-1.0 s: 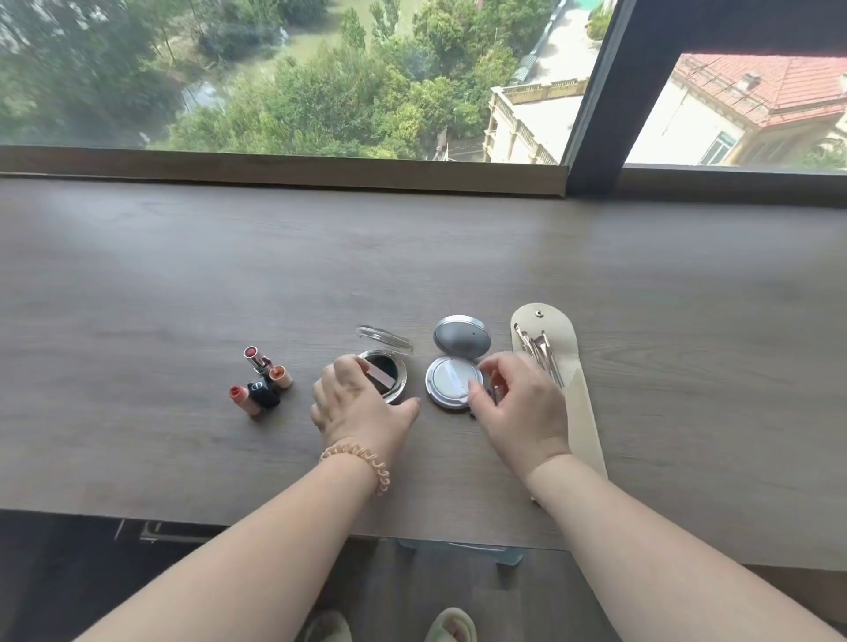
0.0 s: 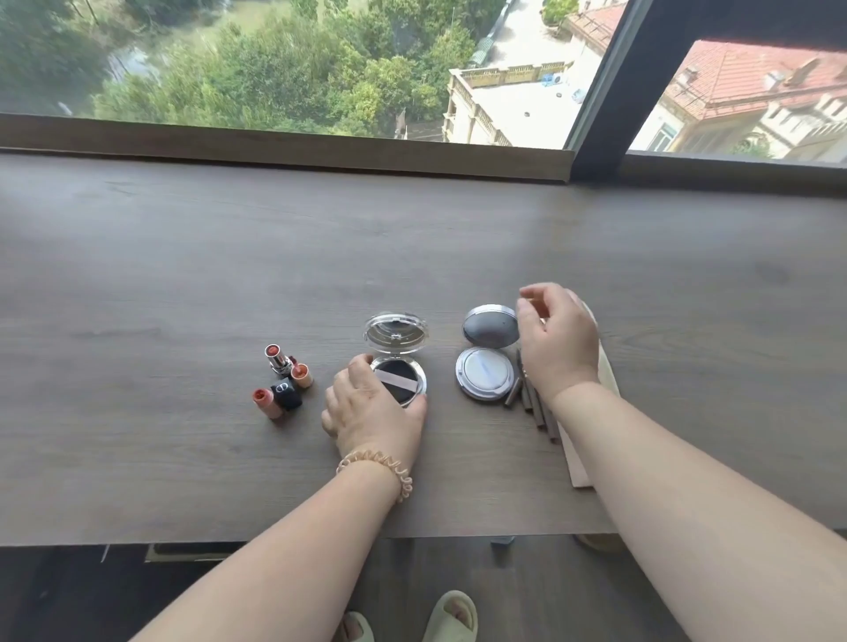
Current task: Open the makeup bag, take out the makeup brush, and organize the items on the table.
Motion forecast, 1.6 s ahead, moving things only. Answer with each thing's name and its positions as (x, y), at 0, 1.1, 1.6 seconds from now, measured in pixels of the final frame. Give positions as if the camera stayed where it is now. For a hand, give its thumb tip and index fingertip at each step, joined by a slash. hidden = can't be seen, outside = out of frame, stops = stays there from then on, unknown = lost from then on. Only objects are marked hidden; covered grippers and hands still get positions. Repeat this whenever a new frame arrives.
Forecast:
left hand: (420, 387)/(364, 358) (486, 413)/(485, 377) (319, 420)/(241, 388)
right hand: (522, 301)/(518, 295) (531, 404)/(532, 384) (558, 406)/(587, 375)

